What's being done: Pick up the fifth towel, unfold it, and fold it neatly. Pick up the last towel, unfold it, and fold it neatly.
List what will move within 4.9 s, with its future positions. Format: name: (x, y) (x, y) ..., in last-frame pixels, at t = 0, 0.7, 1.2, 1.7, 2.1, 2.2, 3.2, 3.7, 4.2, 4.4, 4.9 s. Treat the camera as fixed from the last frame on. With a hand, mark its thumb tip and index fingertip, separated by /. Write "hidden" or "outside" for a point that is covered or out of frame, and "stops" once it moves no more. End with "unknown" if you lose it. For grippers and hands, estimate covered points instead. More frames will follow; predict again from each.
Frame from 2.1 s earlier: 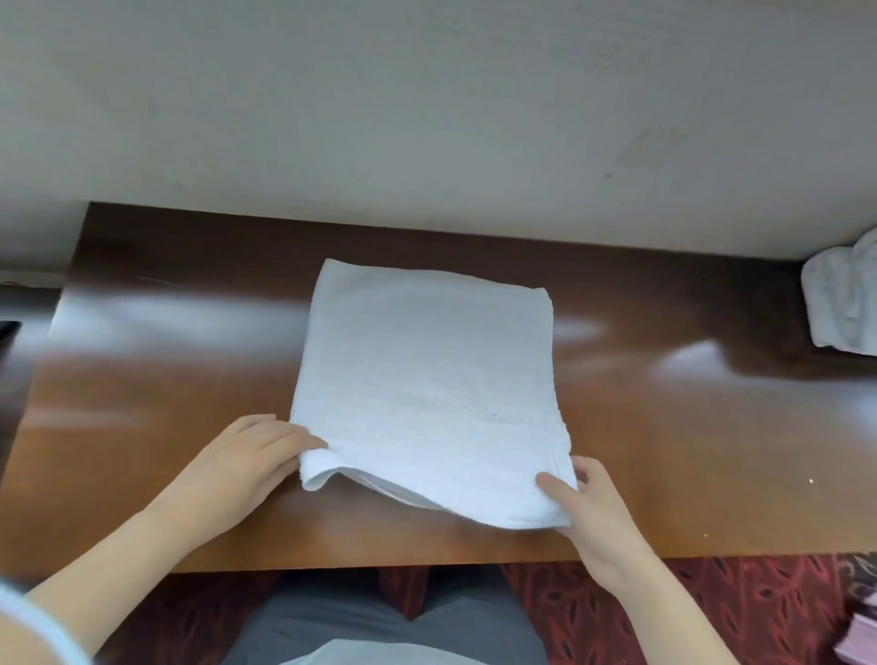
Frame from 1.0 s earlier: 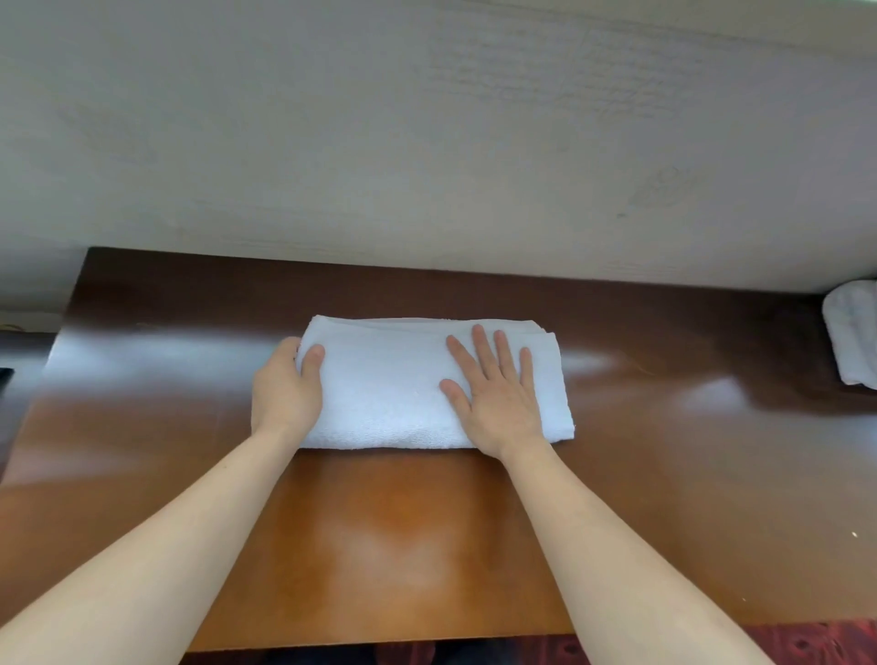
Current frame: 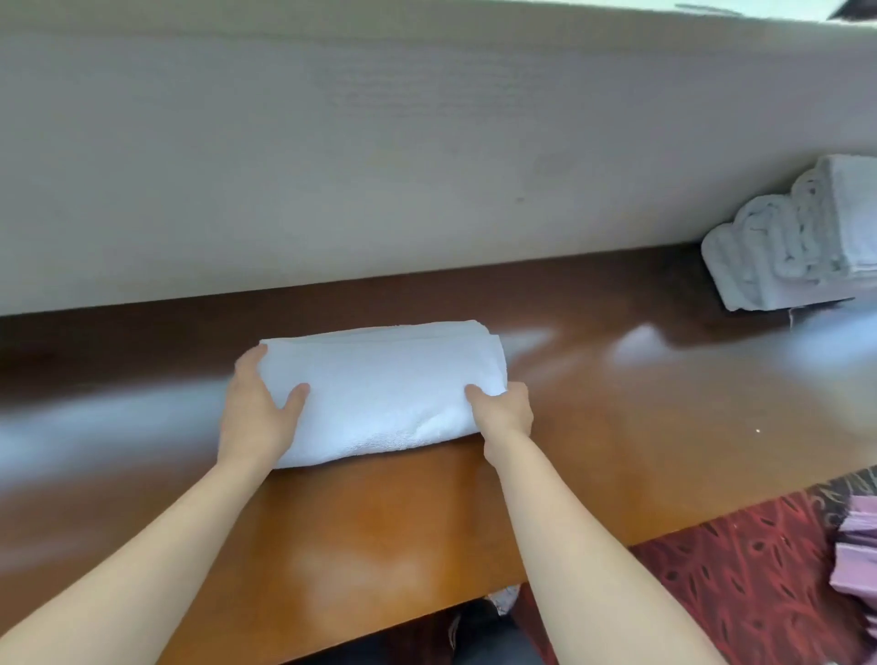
white towel: (384, 391) (873, 427) outside outside (848, 211) (829, 213) (770, 197) (770, 197) hidden hidden hidden
left hand: (302, 384)/(261, 349) (805, 409)/(734, 305) outside outside outside/(860, 183) (876, 185)/(824, 182) outside/(862, 152) outside/(808, 603) unknown
right hand: (471, 387)/(491, 390) outside outside outside outside outside outside outside/(769, 394) unknown

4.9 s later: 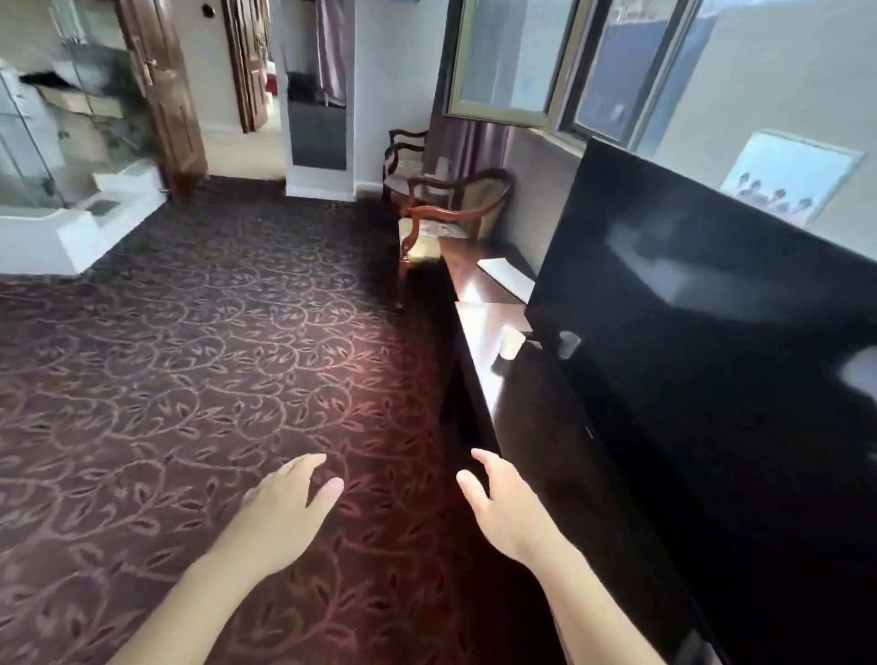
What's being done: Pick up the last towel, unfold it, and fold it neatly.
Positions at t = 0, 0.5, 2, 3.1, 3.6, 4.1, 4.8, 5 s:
white towel: (508, 278) (508, 278) (508, 278) (497, 226) (484, 179) (483, 284) outside outside
left hand: (335, 477)/(322, 453) (378, 317)/(380, 314) (480, 246)/(487, 247) (474, 218)/(486, 213) (458, 161)/(471, 167) (471, 243)/(494, 236) (737, 629)/outside outside
right hand: (463, 471)/(475, 445) (461, 331)/(476, 333) (503, 268)/(511, 275) (504, 231)/(509, 234) (480, 182)/(481, 184) (446, 285)/(454, 296) outside outside

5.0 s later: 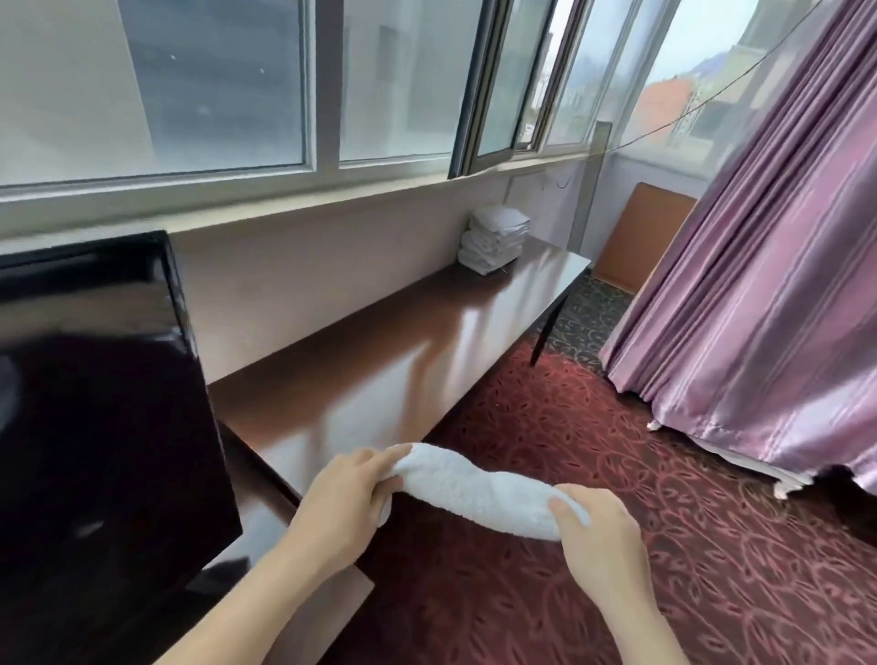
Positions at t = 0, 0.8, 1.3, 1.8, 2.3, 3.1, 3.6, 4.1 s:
white towel: (480, 494) (459, 312) (427, 320) (429, 342) (428, 341) (425, 345) (421, 344) (413, 339)
left hand: (393, 474)/(408, 443) (416, 316)/(415, 304) (422, 336)/(412, 340) (402, 349)/(384, 354) (388, 347)/(391, 352) (394, 339)/(389, 343) (378, 347)/(378, 351) (374, 335)/(371, 339)
right hand: (558, 500)/(541, 495) (494, 300)/(493, 310) (463, 310)/(459, 312) (441, 316)/(428, 309) (442, 316)/(436, 314) (445, 317)/(440, 311) (441, 310)/(438, 312) (435, 309)/(435, 311)

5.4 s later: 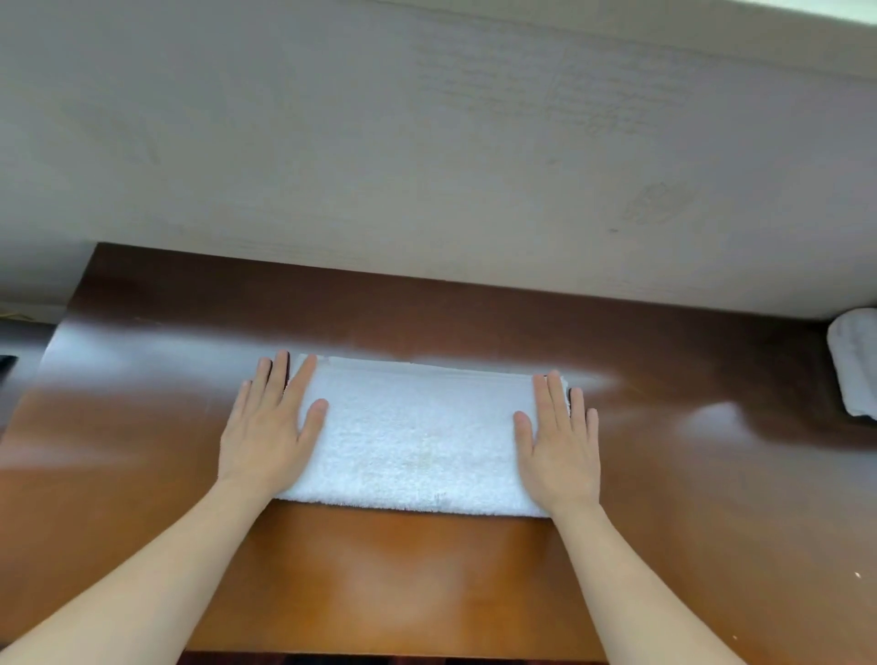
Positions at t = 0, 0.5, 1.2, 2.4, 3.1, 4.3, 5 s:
white towel: (422, 436) (420, 444) (418, 465) (395, 459) (709, 489) outside outside
left hand: (319, 400)/(304, 356) (329, 430)/(315, 432) (363, 488)/(367, 439) (298, 416)/(266, 372) (589, 390)/(596, 393) outside outside
right hand: (524, 415)/(541, 379) (530, 410)/(537, 406) (405, 460)/(399, 458) (518, 431)/(537, 399) outside outside outside

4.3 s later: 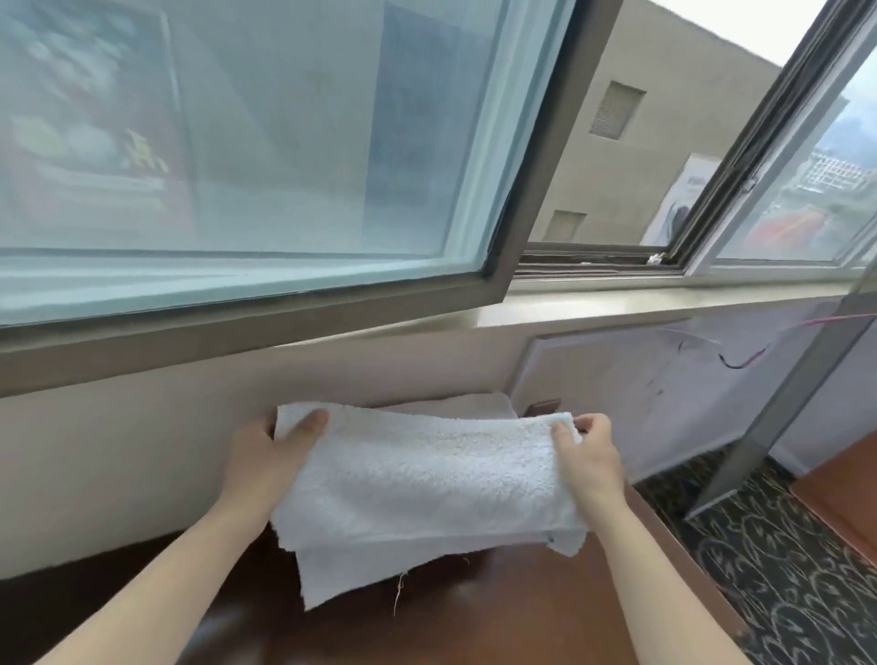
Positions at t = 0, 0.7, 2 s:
white towel: (428, 473) (425, 449) (425, 449)
left hand: (323, 406)/(316, 413) (432, 443)/(406, 418) (412, 472)/(371, 432)
right hand: (559, 419)/(570, 423) (461, 427)/(446, 395) (509, 436)/(504, 402)

